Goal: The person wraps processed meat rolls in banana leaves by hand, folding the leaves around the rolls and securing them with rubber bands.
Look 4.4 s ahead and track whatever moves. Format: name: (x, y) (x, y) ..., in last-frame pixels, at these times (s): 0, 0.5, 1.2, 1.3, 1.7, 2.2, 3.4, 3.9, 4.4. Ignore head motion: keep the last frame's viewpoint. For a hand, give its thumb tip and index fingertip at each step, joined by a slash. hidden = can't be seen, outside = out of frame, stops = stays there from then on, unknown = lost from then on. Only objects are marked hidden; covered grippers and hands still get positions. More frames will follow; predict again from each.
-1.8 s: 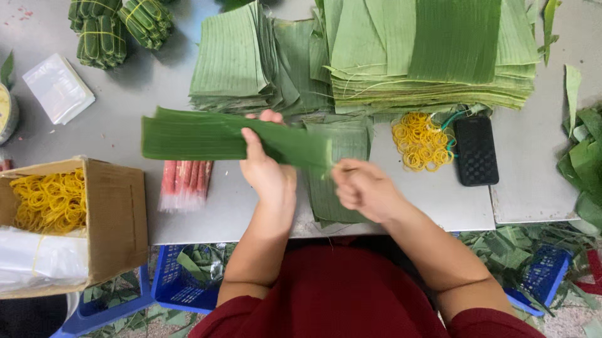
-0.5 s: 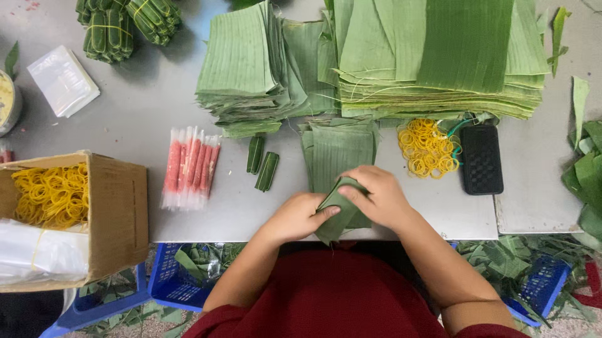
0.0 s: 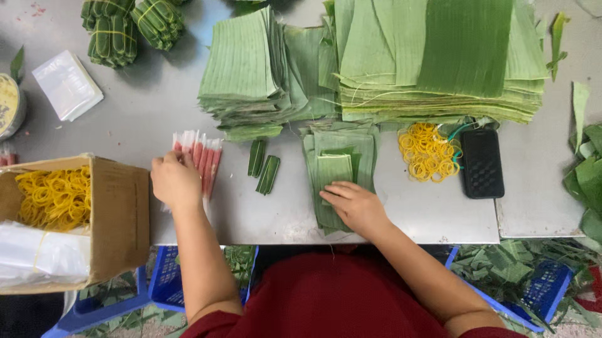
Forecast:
banana leaf wrapper: (336, 175) (338, 170) (338, 170) (338, 170) (339, 171) (340, 166) (348, 177) (349, 189) (349, 187)
pink meat roll in plastic sleeve: hidden (309, 170) (335, 188) (336, 186) (340, 187) hidden hidden hidden hidden
left hand: (186, 152)/(180, 156) (295, 171)/(297, 162) (324, 185)/(314, 190) (326, 186)/(318, 187) (334, 197)/(336, 186) (340, 190)/(340, 180) (345, 181)/(339, 176) (343, 202)/(337, 188) (342, 204)/(339, 190)
right hand: (336, 202)/(323, 191) (351, 186)/(337, 176) (353, 186)/(368, 194) (347, 185)/(359, 187) (347, 199)/(347, 187) (350, 194)/(350, 182) (357, 190)/(357, 173) (363, 188)/(359, 182) (363, 188)/(361, 186)

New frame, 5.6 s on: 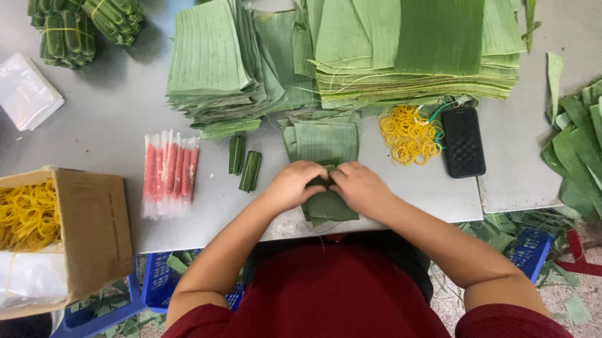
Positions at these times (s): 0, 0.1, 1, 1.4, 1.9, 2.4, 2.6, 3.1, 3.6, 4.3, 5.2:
banana leaf wrapper: (327, 176) (329, 175) (328, 148) (332, 166) (335, 169) (341, 185) (333, 215) (356, 218) (354, 215) (362, 204) (325, 178)
left hand: (324, 190)/(323, 178) (326, 183)/(324, 173) (327, 158)/(326, 138) (339, 174)/(337, 150) (343, 185)/(334, 156) (342, 216)/(341, 162) (331, 221)/(347, 180) (320, 206)/(363, 210) (353, 242)/(349, 190) (373, 228)/(356, 174) (312, 204)/(330, 161)
right hand: (333, 190)/(333, 177) (336, 183)/(335, 171) (337, 160)/(334, 143) (351, 167)/(344, 141) (337, 212)/(327, 180) (338, 212)/(330, 183) (336, 230)/(322, 198) (340, 215)/(338, 205) (359, 189)/(350, 189) (361, 166)/(350, 176) (345, 180)/(347, 177)

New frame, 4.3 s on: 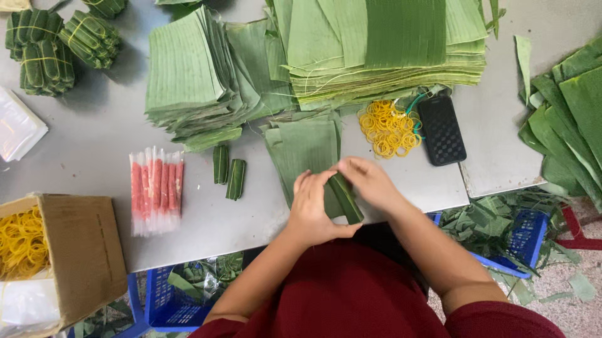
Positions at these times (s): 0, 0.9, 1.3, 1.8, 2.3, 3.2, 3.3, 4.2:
banana leaf wrapper: (344, 198) (302, 176) (297, 177) (297, 178) (294, 189) (260, 216) (239, 189) (217, 179)
banana leaf wrapper: (405, 33) (405, 33) (405, 33) (405, 33) (405, 33) (405, 33) (405, 33) (278, 140)
yellow rubber band: hidden (317, 174) (305, 177) (303, 177) (311, 186) (280, 212) (252, 187) (233, 176)
left hand: (359, 221)/(335, 169) (293, 202)/(310, 159) (320, 199)/(290, 150) (316, 205)/(315, 149) (328, 196)/(292, 162) (290, 245)/(284, 176) (264, 214)/(239, 161) (288, 166)/(292, 152)
right hand: (342, 161)/(334, 172) (327, 177)/(329, 173) (329, 208)/(324, 205) (321, 207)/(326, 203) (336, 172)/(331, 144) (324, 169)/(324, 185) (330, 129)/(332, 127) (333, 177)/(333, 136)

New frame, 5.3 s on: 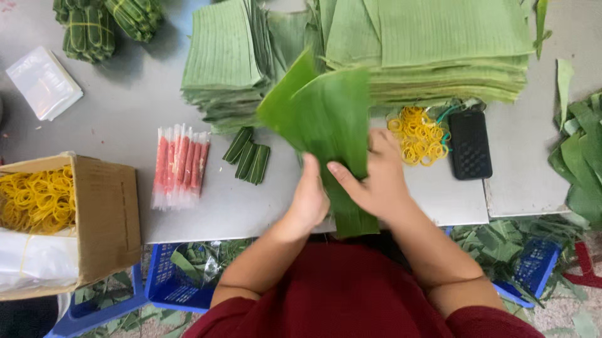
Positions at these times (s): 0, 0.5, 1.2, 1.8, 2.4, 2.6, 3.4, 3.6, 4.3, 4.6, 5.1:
banana leaf wrapper: (329, 136) (231, 134) (214, 120) (369, 180) (346, 228) (348, 216) (332, 155) (334, 157) stops
pink meat roll in plastic sleeve: hidden hidden hidden hidden hidden hidden hidden (190, 142) (350, 186) (351, 184) (329, 181)
left hand: (324, 152)/(341, 159) (254, 135)/(266, 123) (211, 114)/(231, 93) (356, 208)/(363, 197) (361, 209)/(366, 201) (355, 217)/(348, 211) (185, 153)/(177, 155) (195, 151)/(185, 150) (344, 184)/(345, 184) (329, 175)/(336, 176) (309, 178)/(315, 181)
right hand: (340, 166)/(341, 139) (343, 189)/(326, 179) (494, 181)/(476, 196) (418, 181)/(395, 167) (362, 198)/(369, 181) (351, 188)/(366, 188) (329, 194)/(320, 174) (324, 199)/(322, 177) (431, 248)/(431, 237) (400, 208)/(395, 190) (351, 184)/(355, 197)

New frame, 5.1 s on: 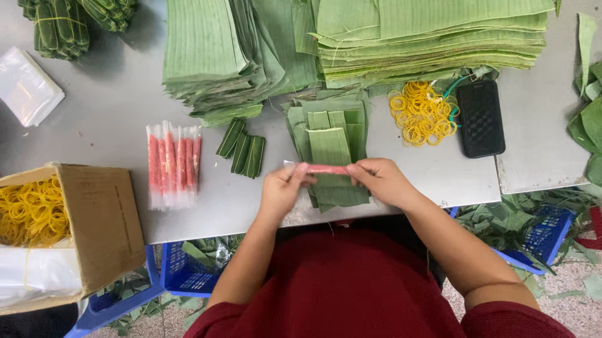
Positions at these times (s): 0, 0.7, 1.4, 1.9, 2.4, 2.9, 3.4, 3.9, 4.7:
banana leaf wrapper: (330, 150) (336, 140) (335, 137) (338, 153) (334, 153) (339, 145) (332, 122) (334, 166) (336, 172)
left hand: (305, 167)/(311, 170) (335, 163)/(335, 153) (339, 181)/(336, 172) (333, 188)/(338, 178) (336, 171)/(333, 161) (333, 159)/(331, 148) (329, 135)/(328, 111) (345, 174)/(347, 162) (339, 180)/(334, 142)
right hand: (349, 171)/(354, 184) (343, 165)/(342, 153) (352, 160)/(341, 144) (349, 190)/(347, 166) (344, 174)/(341, 159) (344, 158)/(340, 143) (338, 134)/(338, 114) (374, 152)/(376, 136) (334, 203)/(328, 165)

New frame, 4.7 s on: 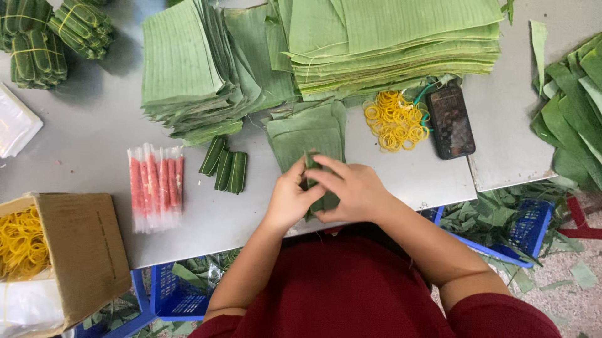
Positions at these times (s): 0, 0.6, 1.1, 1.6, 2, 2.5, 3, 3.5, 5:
banana leaf wrapper: (317, 180) (321, 199) (306, 180) (341, 197) (322, 188) (328, 191) (329, 189) (324, 185) (311, 211)
yellow rubber band: hidden hidden hidden hidden hidden hidden (411, 148) (336, 179) (326, 205)
left hand: (323, 188)/(315, 151) (318, 198)/(325, 169) (312, 201)/(308, 157) (342, 224)/(325, 167) (333, 213)/(311, 161) (339, 222)/(318, 162) (335, 220)/(318, 162) (327, 211)/(311, 159) (313, 247)/(318, 180)
right hand: (319, 211)/(310, 173) (314, 208)/(310, 184) (320, 196)/(314, 176) (335, 166)/(330, 170) (396, 121)/(399, 117) (411, 115)/(412, 111) (390, 135)/(391, 131) (339, 182)/(336, 183) (331, 185)/(320, 197)

